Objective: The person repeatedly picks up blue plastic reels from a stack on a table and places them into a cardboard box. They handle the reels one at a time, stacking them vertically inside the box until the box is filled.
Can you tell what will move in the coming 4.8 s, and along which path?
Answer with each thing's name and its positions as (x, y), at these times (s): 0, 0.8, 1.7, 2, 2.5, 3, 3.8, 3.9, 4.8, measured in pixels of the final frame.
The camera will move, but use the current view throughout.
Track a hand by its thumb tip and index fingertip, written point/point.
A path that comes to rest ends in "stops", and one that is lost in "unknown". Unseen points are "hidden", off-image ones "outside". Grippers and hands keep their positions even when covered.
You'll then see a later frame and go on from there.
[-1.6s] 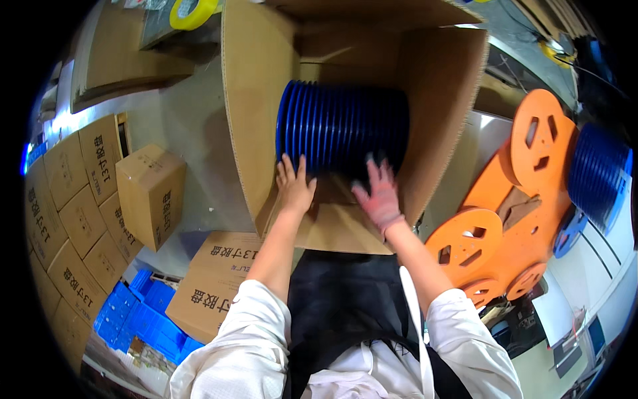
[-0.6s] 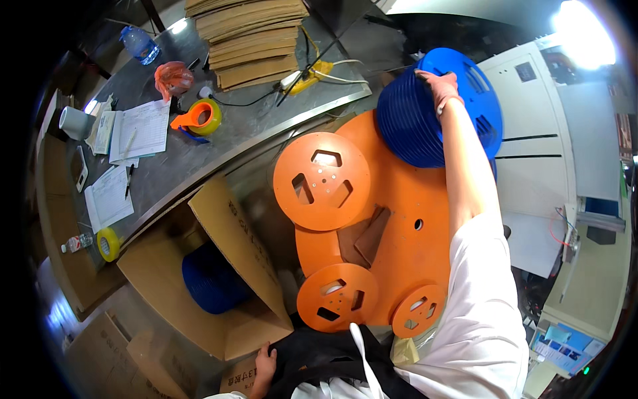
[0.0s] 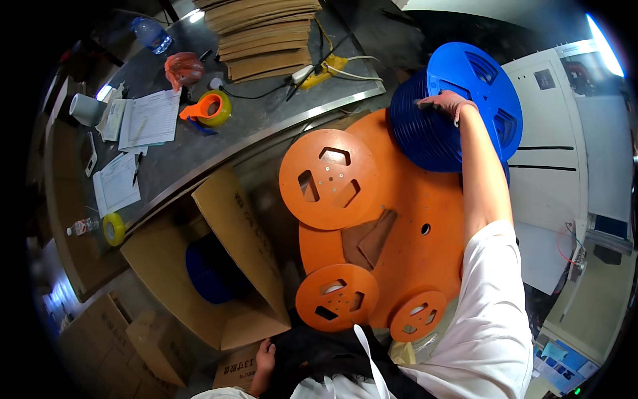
tall stack of blue reels: (456, 108) (450, 130) (280, 333) (277, 346) (273, 376) (288, 363) (293, 360) (293, 357) (267, 370)
small bunch of blue reels: hidden hidden hidden hidden (255, 381) (158, 388) (141, 382) (138, 385) (169, 372)
left hand: (273, 346)/(268, 339) (266, 351)/(262, 345) (195, 352)/(187, 339) (189, 371)/(179, 359) (258, 398)/(228, 353) (161, 398)/(176, 382) (143, 398)/(141, 373) outside/(140, 374) (189, 395)/(192, 364)
right hand: (418, 107)/(421, 104) (398, 170)/(406, 168) (357, 390)/(327, 377) outside/(321, 396) outside outside outside outside outside

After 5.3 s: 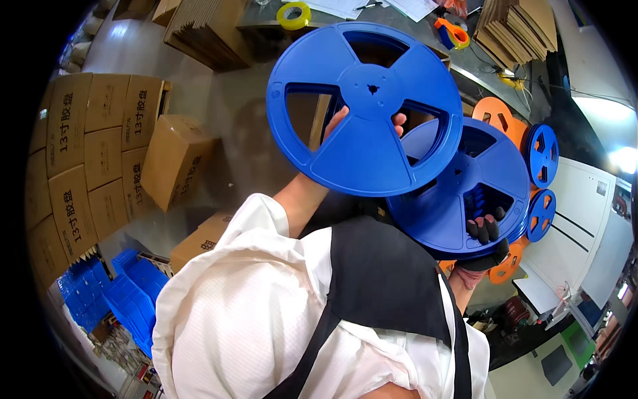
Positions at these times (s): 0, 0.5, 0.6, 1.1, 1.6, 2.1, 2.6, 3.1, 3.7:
tall stack of blue reels: (459, 186) (483, 188) (487, 189) (497, 180) (461, 171) (458, 201) (477, 210) (482, 222) (483, 210)
small bunch of blue reels: (365, 107) (329, 95) (325, 93) (441, 162) (388, 130) (372, 109) (385, 101) (408, 98) hidden
left hand: (344, 104)/(395, 112) (293, 108)/(350, 102) (305, 104)/(352, 98) (433, 184)/(418, 131) (395, 150)/(405, 142) (350, 113)/(386, 120) (391, 106)/(393, 113) (417, 107)/(414, 111) (354, 142)/(348, 148)
right hand: (504, 243)/(498, 210) (510, 258)/(514, 248) (514, 263)/(517, 246) (488, 233)/(477, 200) (462, 204)/(457, 191) (487, 236)/(483, 219) (499, 257)/(494, 240) (502, 262)/(496, 252) (512, 249)/(503, 234)

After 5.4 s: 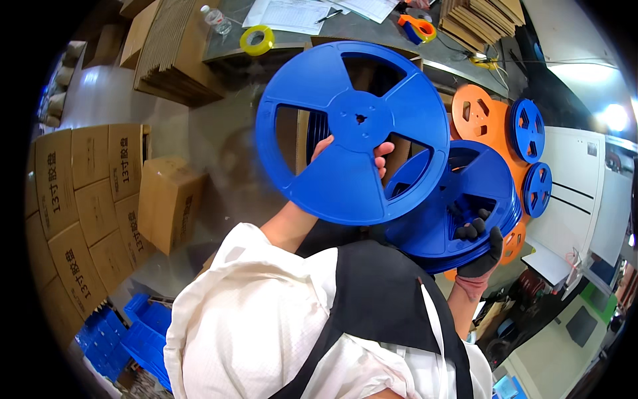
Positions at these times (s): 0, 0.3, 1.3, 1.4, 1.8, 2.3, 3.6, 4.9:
tall stack of blue reels: (454, 204) (454, 207) (459, 197) (455, 197) (459, 215) (483, 217) (452, 206) (458, 226)
small bunch of blue reels: (353, 131) (352, 131) (417, 176) (397, 166) (382, 135) (368, 133) (367, 135) (372, 102)
left hand: (339, 133)/(386, 140) (336, 130)/(381, 129) (419, 195)/(411, 165) (409, 188)/(411, 164) (358, 135)/(403, 144) (337, 145)/(384, 141) (351, 139)/(386, 144) (383, 106)/(376, 112)
right hand: (498, 229)/(483, 210) (506, 243)/(495, 220) (444, 221)/(441, 205) (456, 222)/(451, 208) (490, 237)/(481, 221) (512, 284)/(512, 262) (466, 230)/(459, 216) (467, 270)/(466, 261)

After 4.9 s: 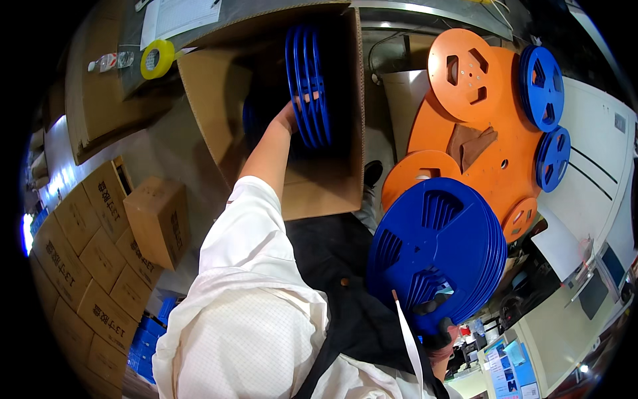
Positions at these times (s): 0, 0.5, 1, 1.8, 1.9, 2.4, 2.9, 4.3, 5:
tall stack of blue reels: (437, 254) (443, 261) (429, 271) (437, 328) (420, 343) (441, 306) (452, 337) (447, 289) (448, 292)
small bunch of blue reels: hidden hidden hidden (353, 294) (230, 300) (225, 304) (170, 324) (225, 283) (145, 311)
left hand: (320, 92)/(320, 94) (277, 170)/(281, 171) (263, 197)/(264, 177) (321, 328)/(316, 243) (239, 331)/(302, 292) (200, 305)/(267, 301) (182, 349)/(209, 304) (206, 292)/(262, 277) (163, 335)/(173, 278)
right hand: (439, 317)/(442, 301) (466, 320)/(460, 288) (469, 362)/(475, 326) (430, 374)/(433, 333) (432, 387)/(434, 344) (468, 372)/(490, 326) outside/(475, 383) (466, 334)/(476, 306) (470, 370)/(494, 331)

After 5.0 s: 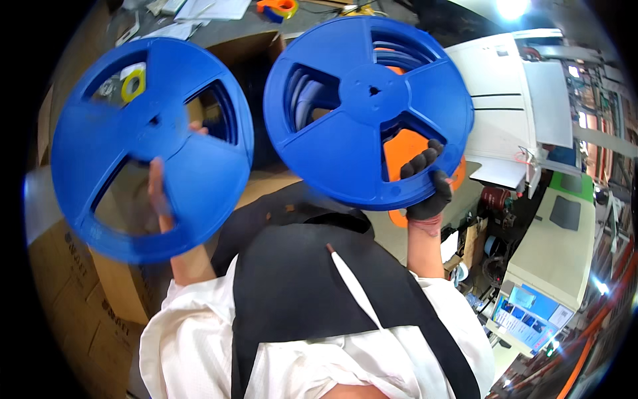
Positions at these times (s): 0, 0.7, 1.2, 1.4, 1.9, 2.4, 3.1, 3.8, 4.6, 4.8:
tall stack of blue reels: (369, 110) (319, 99) (374, 154) (373, 168) (372, 150) (377, 167) (366, 132) (336, 104) (371, 118) (376, 122)
small bunch of blue reels: (153, 148) (254, 120) (234, 134) (239, 129) (228, 127) (239, 106) hidden hidden hidden hidden
blue plastic reel: hidden hidden hidden hidden hidden hidden hidden hidden (222, 125) (205, 122)
left hand: (162, 162)/(187, 126) (298, 147)/(306, 126) (218, 158)/(260, 136) (224, 147)/(261, 130) (226, 127)/(239, 132) (240, 106)/(245, 114) (231, 161)/(232, 159) (295, 132)/(279, 99) (200, 136)/(254, 116) (183, 149)/(236, 124)
right hand: (441, 174)/(432, 142) (325, 205)/(326, 144) (398, 175)/(392, 160) (401, 184)/(398, 177) (411, 167)/(394, 172) (399, 202)/(396, 190) (437, 173)/(423, 163) (410, 139)/(367, 122) (448, 160)/(422, 139) (446, 168)/(421, 145)

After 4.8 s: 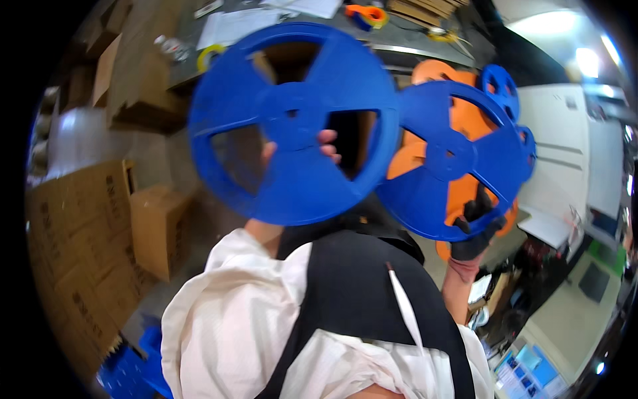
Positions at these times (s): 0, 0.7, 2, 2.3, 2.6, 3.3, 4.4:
tall stack of blue reels: (452, 160) (452, 143) (308, 118) (309, 105) (312, 106) hidden hidden
blue plastic reel: (294, 122) (307, 108) (297, 122) (297, 107) (300, 106) hidden hidden
short stack of blue reels: (499, 93) (499, 93) (499, 93) (499, 93) (499, 93) (499, 93) (471, 113)
left hand: (267, 143)/(324, 131) (331, 139)/(333, 116) (311, 117)/(316, 119) (311, 110)/(312, 115) (315, 111)/(313, 115) (297, 190)/(292, 197) (334, 178)/(331, 172)
right hand: (504, 221)/(486, 192) (497, 201)/(473, 172) (440, 174)/(431, 166) (435, 173)/(427, 167) (435, 170)/(424, 168) (481, 126)/(488, 125) (512, 146)/(513, 138)

